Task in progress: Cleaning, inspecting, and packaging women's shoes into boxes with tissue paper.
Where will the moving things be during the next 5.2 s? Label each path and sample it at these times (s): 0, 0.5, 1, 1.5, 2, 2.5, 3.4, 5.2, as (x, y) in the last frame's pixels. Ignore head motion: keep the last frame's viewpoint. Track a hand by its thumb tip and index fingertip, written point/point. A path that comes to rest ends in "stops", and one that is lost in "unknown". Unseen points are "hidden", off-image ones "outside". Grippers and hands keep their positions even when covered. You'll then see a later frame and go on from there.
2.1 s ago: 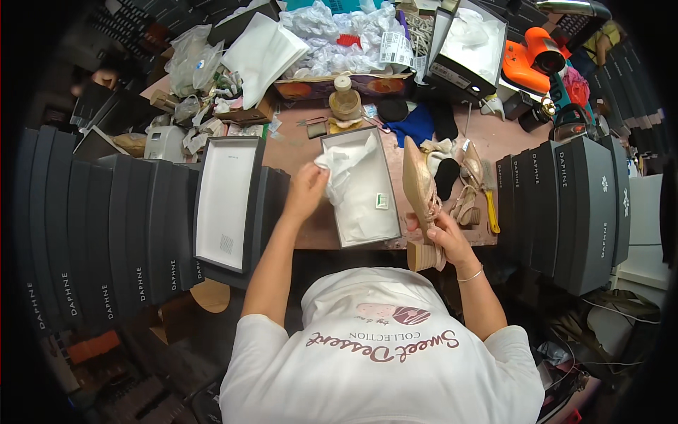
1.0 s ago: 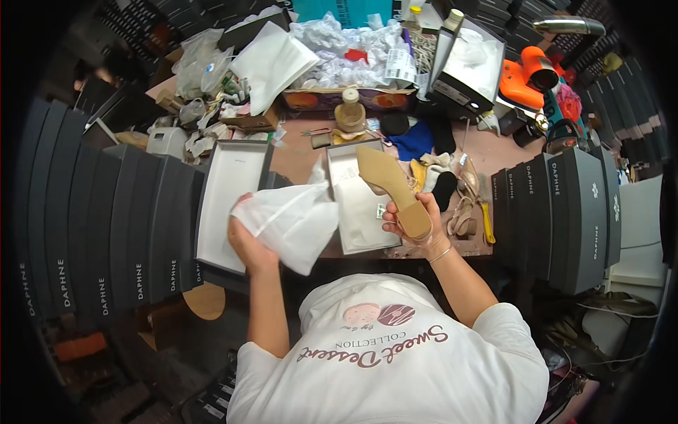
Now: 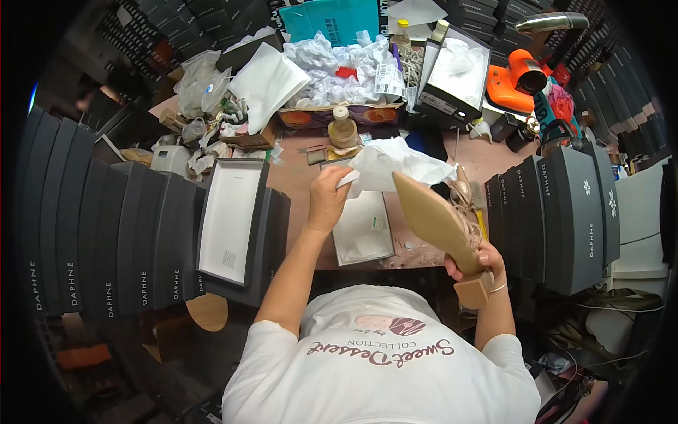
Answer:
beige block-heel sandal: (447, 233) (393, 223) (374, 248) (376, 235) (388, 233) hidden hidden hidden
white tissue shoe bag: (394, 166) (374, 167) (372, 200) (347, 206) (339, 199) (384, 195) (341, 209) (356, 209)
left hand: (348, 180)/(348, 169) (334, 180)/(332, 164) (337, 236)/(348, 213) (342, 219)/(347, 202) (368, 230)/(372, 211) (377, 254)/(397, 237) (317, 232)/(331, 223) (346, 238)/(317, 206)
right hand: (483, 253)/(442, 244) (429, 250)/(395, 233) (374, 268)/(367, 241) (393, 234)/(371, 236) (398, 217)/(374, 229) (394, 195)/(383, 186) (319, 224)/(320, 200) (348, 182)/(347, 193)

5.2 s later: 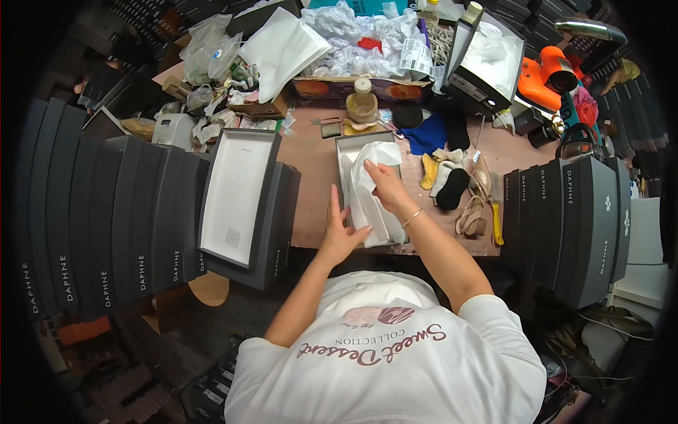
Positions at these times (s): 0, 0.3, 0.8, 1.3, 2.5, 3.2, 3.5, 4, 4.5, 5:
beige block-heel sandal: (476, 196) (476, 196) (476, 196) (476, 196) (429, 250) (439, 244) hidden hidden hidden hidden
white tissue shoe bag: (376, 191) (389, 224) (389, 224) (389, 224) (389, 224) (389, 224) (389, 224) (389, 224) hidden hidden
white tissue shoe bag: hidden (357, 195) (368, 199) (329, 199) (406, 193) (400, 186) (430, 199) (330, 209) (369, 203) (373, 190)
left hand: (362, 221)/(333, 184) (327, 212)/(328, 205) (344, 223)/(336, 193) (287, 184)/(287, 172) (403, 190)/(407, 176) (423, 237)/(436, 218) (426, 257)/(442, 246) (315, 232)/(312, 211) (357, 182)/(338, 151) (265, 218)/(251, 202)
right hand: (369, 160)/(366, 172) (390, 163)/(381, 163) (365, 204)/(359, 173) (491, 211)/(504, 198) (443, 253)/(426, 230) (453, 220)/(429, 211) (443, 186)/(431, 171) (332, 270)/(322, 244) (386, 243)/(388, 204) (407, 197)/(409, 184)

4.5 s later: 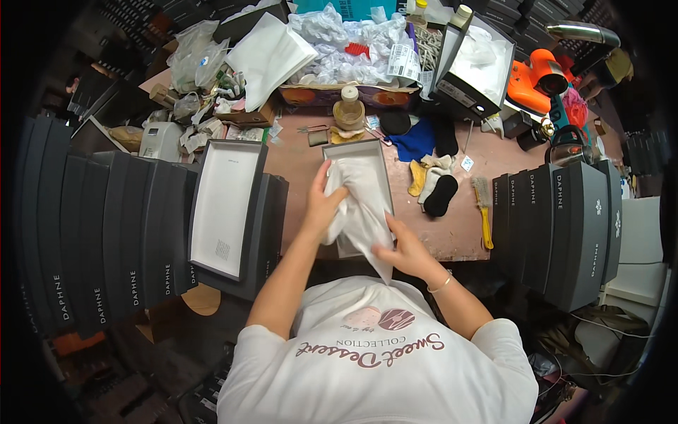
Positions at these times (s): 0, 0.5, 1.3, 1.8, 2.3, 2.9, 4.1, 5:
white tissue shoe bag: (359, 212) (363, 198) hidden hidden hidden hidden hidden hidden
gray shoebox base: (358, 197) (358, 197) (351, 200) (356, 222) (406, 221) (553, 239) (588, 258) (424, 255)
gray shoebox lid with white logo: (227, 208) (227, 200) (355, 193) (365, 210) (416, 205) (568, 214) (610, 241) (427, 242)
stack of gray Daphne shoeboxes: (574, 233) (574, 233) (574, 233) (574, 233) (574, 233) (574, 233) (574, 233) (566, 270)
left hand: (347, 191)/(328, 159) (255, 227)/(241, 210) (326, 207)/(332, 211) (313, 219)/(335, 219) (341, 255)/(375, 231) (502, 274)/(521, 228) (600, 242)/(587, 231) (362, 281)/(381, 261)
right hand: (376, 252)/(378, 212) (397, 205)/(399, 192) (373, 199)/(376, 187) (383, 254)/(396, 228) outside outside (450, 360)/(456, 348) (532, 294)/(536, 287)

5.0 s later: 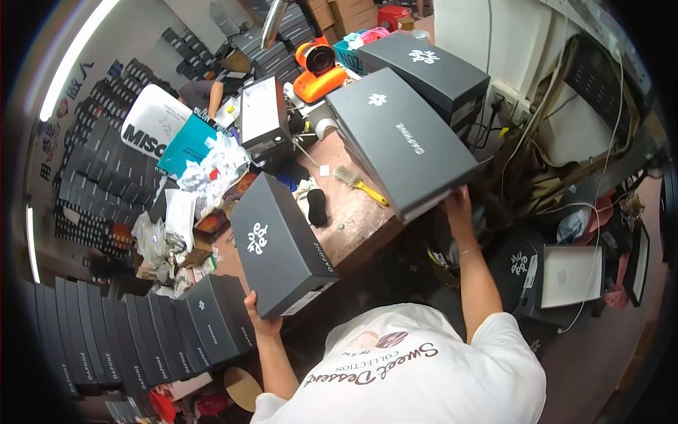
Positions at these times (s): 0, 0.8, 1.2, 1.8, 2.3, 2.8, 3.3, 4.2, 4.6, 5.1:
gray shoebox base: (288, 251) (376, 162) (398, 182) hidden hidden hidden hidden hidden hidden hidden
gray shoebox lid with white logo: (273, 242) (366, 140) hidden hidden hidden hidden hidden hidden hidden hidden
stack of gray Daphne shoeboxes: (400, 143) (409, 72) (408, 97) (379, 95) stops
gray Daphne shoebox base: (222, 318) (222, 318) (222, 318) (216, 323) (252, 303) (272, 258) (264, 262) (263, 274) (286, 263) (285, 268)
gray Daphne shoebox lid: (212, 318) (212, 318) (212, 318) (208, 322) (249, 297) (266, 248) (261, 248) (270, 259) (276, 232) (320, 225)
left hand: (249, 290)/(264, 274) (361, 174)/(351, 168) (376, 115)/(357, 121) (245, 347)/(237, 343) (256, 325)/(243, 325) (245, 269)/(259, 267) (230, 267)/(247, 267) (295, 301)/(283, 284) (299, 306)/(287, 292) (277, 290)/(278, 281)
right hand: (444, 190)/(446, 180) (466, 124)/(450, 117) (453, 147)/(449, 154) (289, 308)/(292, 297) (268, 292)/(275, 285) (286, 226)/(289, 233) (291, 217)/(296, 248) (274, 280)/(264, 245) (282, 239)/(272, 205) (335, 218)/(336, 195)

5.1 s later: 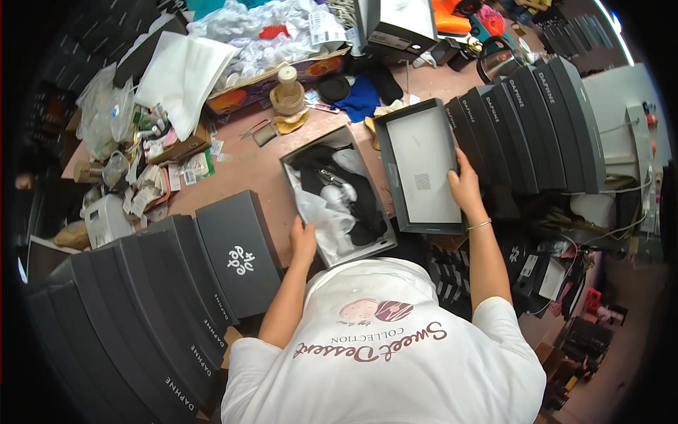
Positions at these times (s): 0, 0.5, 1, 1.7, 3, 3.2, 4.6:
gray Daphne shoebox lid: (422, 167) (425, 172) (383, 194) (308, 190) (237, 241) stops
black pointed high-heel shoe: (350, 191) (350, 191) (350, 191) (350, 191) (350, 191) (350, 191) (342, 217)
crumpled white paper wad: (339, 195) hidden hidden hidden hidden hidden (368, 187)
small white paper scrap: hidden hidden (346, 199) (460, 201) hidden hidden hidden
left hand: (310, 224)/(307, 210) (349, 208)/(331, 182) (350, 233)/(336, 199) (285, 241)/(268, 220) (326, 240)/(325, 223) (339, 255)/(335, 237) (320, 211)/(349, 209)
right hand: (452, 171)/(457, 148) (459, 183)/(467, 157) (344, 211)/(341, 191) (467, 201)/(460, 202) (423, 204)/(421, 202) (373, 206)/(370, 196) (369, 198)/(362, 172)

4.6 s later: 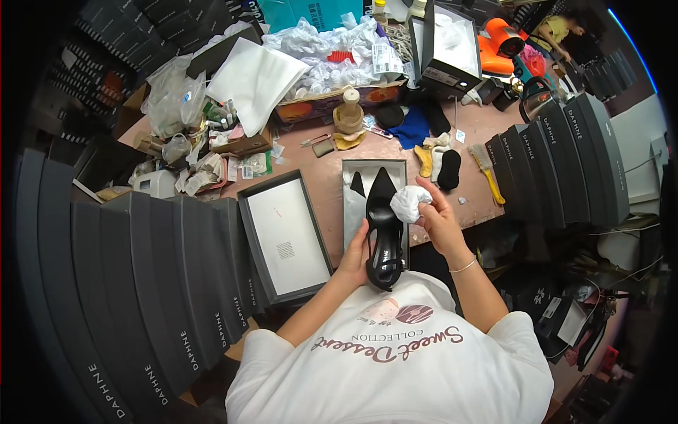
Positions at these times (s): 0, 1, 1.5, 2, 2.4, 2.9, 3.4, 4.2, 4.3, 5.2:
black pointed high-heel shoe: (383, 228) (369, 222) (384, 223) (376, 244) (369, 215) (371, 217) (362, 214) (355, 229) (364, 221) (359, 277)
crumpled white paper wad: (410, 204) (368, 204) (378, 198) (386, 230) (391, 216) (397, 196) hidden hidden hidden hidden
yellow cleaning brush: (486, 173) (486, 173) (481, 177) (474, 168) (401, 236) (436, 165) (363, 257) (437, 157) (382, 252) (398, 217)
left hand: (365, 219)/(390, 223) (371, 215)/(355, 200) (386, 210)/(391, 205) (389, 253)/(382, 220) (368, 250)/(353, 204) (307, 242)/(330, 230) (335, 225)/(356, 220) (338, 275)/(333, 234) (336, 272)/(335, 232) (334, 249)/(353, 249)
right hand: (409, 212)/(407, 189) (372, 208)/(380, 178) (482, 189)/(488, 177) (457, 202)/(446, 186) (439, 198)/(428, 178) (409, 171)/(410, 169) (405, 210)/(398, 185) (444, 181)/(436, 162) (432, 193)/(425, 175) (387, 227)/(386, 234)

